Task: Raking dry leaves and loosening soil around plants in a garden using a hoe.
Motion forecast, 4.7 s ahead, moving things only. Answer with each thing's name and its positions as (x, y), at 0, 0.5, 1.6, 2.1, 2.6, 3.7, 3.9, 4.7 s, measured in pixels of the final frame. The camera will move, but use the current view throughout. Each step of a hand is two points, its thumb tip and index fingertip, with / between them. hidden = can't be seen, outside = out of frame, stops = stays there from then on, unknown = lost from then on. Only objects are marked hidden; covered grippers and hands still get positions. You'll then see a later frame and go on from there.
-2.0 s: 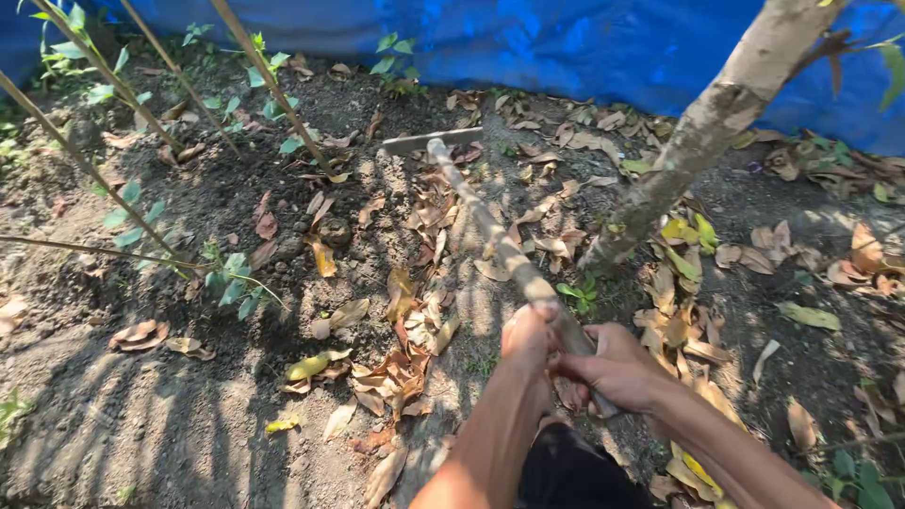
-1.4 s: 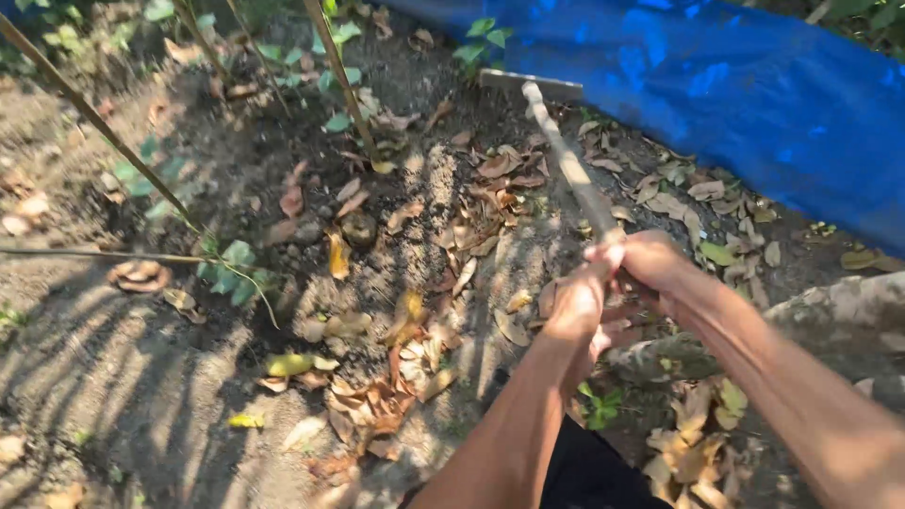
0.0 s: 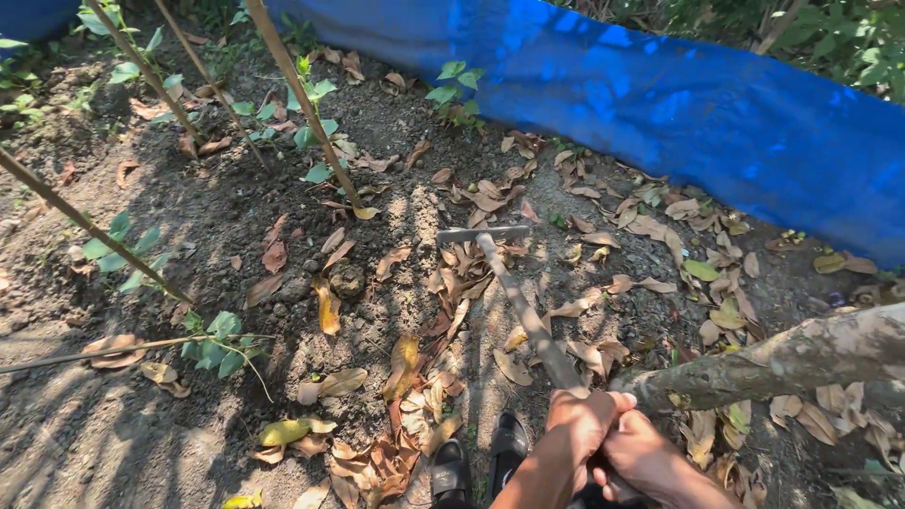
wooden-handled hoe: (520, 308) (538, 242) (539, 293) (544, 332) (556, 408) (543, 439) (548, 452) (464, 288)
pile of dry brown leaves: (460, 283) (460, 283) (482, 266) (504, 307) (508, 393) (475, 422) (459, 406) (504, 365)
left hand: (626, 394)/(621, 421) (608, 317)/(589, 327) (596, 354)/(578, 365) (592, 416)/(584, 418) (579, 457)/(594, 499) (592, 508)/outside outside (496, 336)/(496, 330)
right hand: (590, 428)/(588, 448) (593, 336)/(587, 355) (574, 385)/(574, 404) (576, 441)/(577, 463) outside outside outside (530, 416)/(529, 408)

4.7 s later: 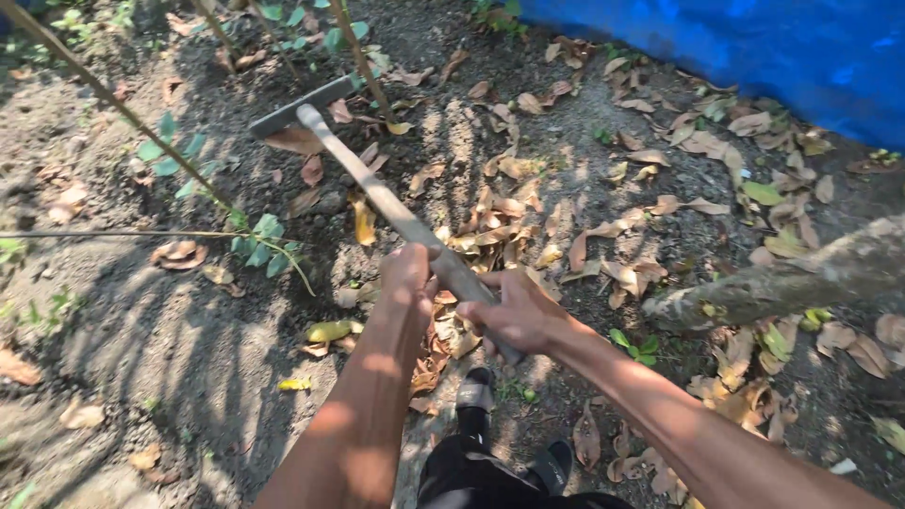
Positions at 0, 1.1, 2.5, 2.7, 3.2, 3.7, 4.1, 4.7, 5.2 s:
wooden-handled hoe: (385, 202) (420, 270) (385, 283) (407, 296) (425, 306) (433, 302) (379, 304) (370, 331) (403, 371)
left hand: (431, 248)/(431, 243) (460, 319)/(464, 314) (445, 318)/(438, 314) (467, 331)/(465, 326) (491, 349)/(489, 344) (497, 344)/(488, 340) (434, 351)/(443, 340) (436, 363)/(433, 370) (450, 390)/(455, 396)
right hand: (463, 312)/(466, 306) (482, 385)/(487, 380) (487, 382)/(494, 392) (514, 400)/(515, 390) (553, 435)/(543, 403) (533, 440)/(536, 427) (442, 434)/(452, 432) (446, 422)/(451, 434) (459, 458)/(464, 468)

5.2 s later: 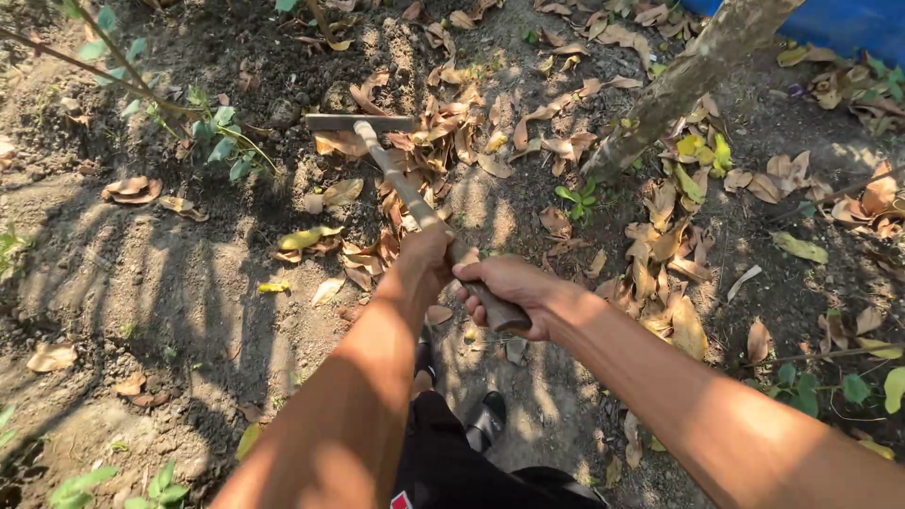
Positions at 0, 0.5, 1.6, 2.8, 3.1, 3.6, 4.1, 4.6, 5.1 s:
wooden-handled hoe: (406, 191) (410, 183) (375, 215) (378, 216) (320, 230) (375, 292) (447, 317) (443, 125) (477, 104)
left hand: (449, 231)/(454, 238) (449, 218)/(459, 224) (447, 263)/(441, 260) (451, 269)/(445, 270) (392, 281)/(395, 284) (461, 349)/(464, 354) (530, 375)/(525, 373) (479, 192)/(483, 188) (484, 160)/(488, 177)
right hand: (456, 265)/(460, 278) (456, 247)/(456, 261) (447, 304)/(446, 327) (470, 328)/(476, 329) (399, 320)/(398, 321) (485, 397)/(486, 409) (658, 486)/(638, 448) (513, 246)/(508, 245) (500, 174)/(502, 186)

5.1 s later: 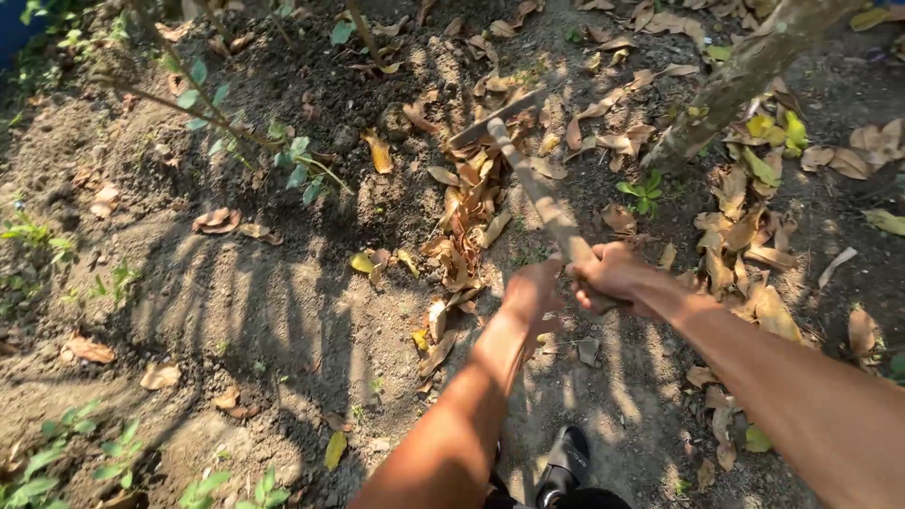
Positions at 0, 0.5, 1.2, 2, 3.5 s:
wooden-handled hoe: (539, 195) (538, 306) (525, 360) (496, 386) (493, 440)
pile of dry brown leaves: (467, 212) (460, 285) (453, 340) (443, 348) (520, 400)
left hand: (557, 257)/(560, 268) (545, 345)/(539, 345) (581, 412)/(580, 411) (536, 437)/(537, 435) (522, 458)/(525, 451)
right hand: (571, 260)/(574, 271) (600, 455)/(602, 439) outside outside outside

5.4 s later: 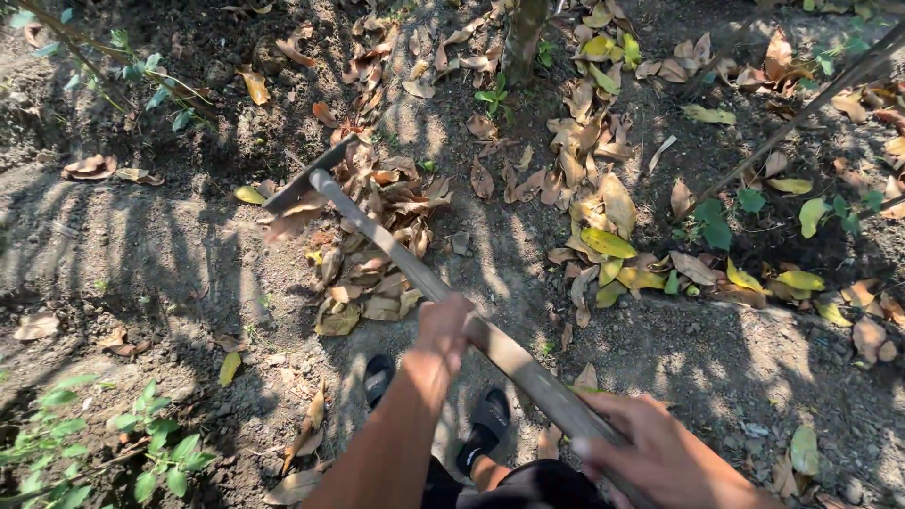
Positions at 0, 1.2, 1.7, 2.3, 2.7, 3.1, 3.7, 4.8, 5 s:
wooden-handled hoe: (407, 264) (450, 320) (498, 362) (409, 311) (404, 328) (381, 342) (444, 373) (463, 349) (458, 307)
pile of dry brown leaves: (375, 247) (370, 284) (407, 298) (432, 282) (372, 281) (354, 298) (386, 333) (406, 306) (395, 300)
left hand: (467, 301)/(469, 312) (512, 363)/(514, 362) (615, 451)/(611, 437) (440, 335)/(444, 333) (444, 347)/(457, 344) (418, 339)/(420, 338) (444, 373)/(442, 377) (499, 358)/(500, 359) (460, 299)/(463, 306)
right hand: (568, 444)/(559, 404) outside/(609, 466) outside/(731, 487) (504, 415)/(495, 408) (569, 439)/(558, 397) (571, 427)/(543, 371) (596, 383)/(573, 352) unknown

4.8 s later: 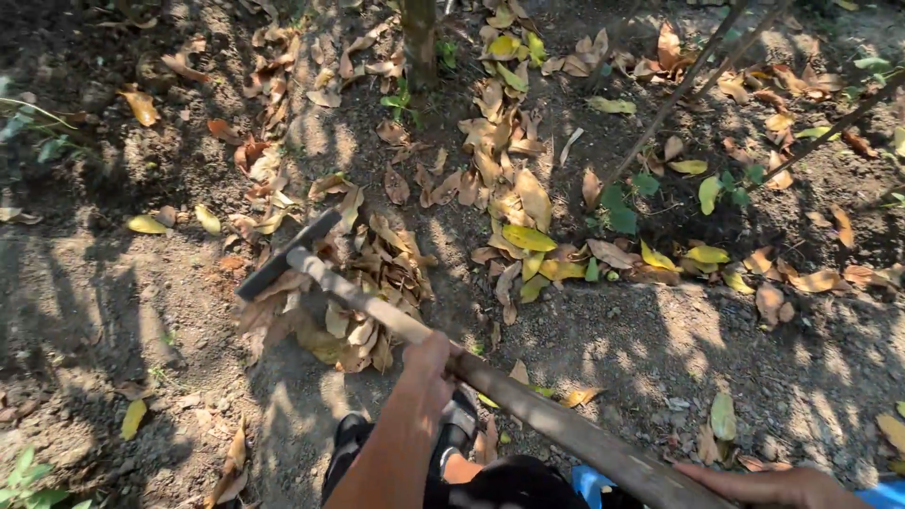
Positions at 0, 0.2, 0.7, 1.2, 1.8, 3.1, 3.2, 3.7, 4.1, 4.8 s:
wooden-handled hoe: (413, 334) (398, 286) (378, 232) (327, 267) (277, 344) (343, 344) (344, 336) (314, 292) (293, 215) (312, 179)
pile of dry brown leaves: (361, 297) (350, 292) (350, 292) (350, 292) (350, 292) (339, 264) stops
left hand: (448, 341)/(450, 343) (407, 283)/(410, 290) (426, 278)/(429, 280) (382, 320)/(390, 333) (340, 384)/(351, 407) (405, 425)/(397, 454) (407, 422)/(397, 453) (385, 345)/(386, 364) (379, 274)/(379, 286) (358, 250)/(364, 260)

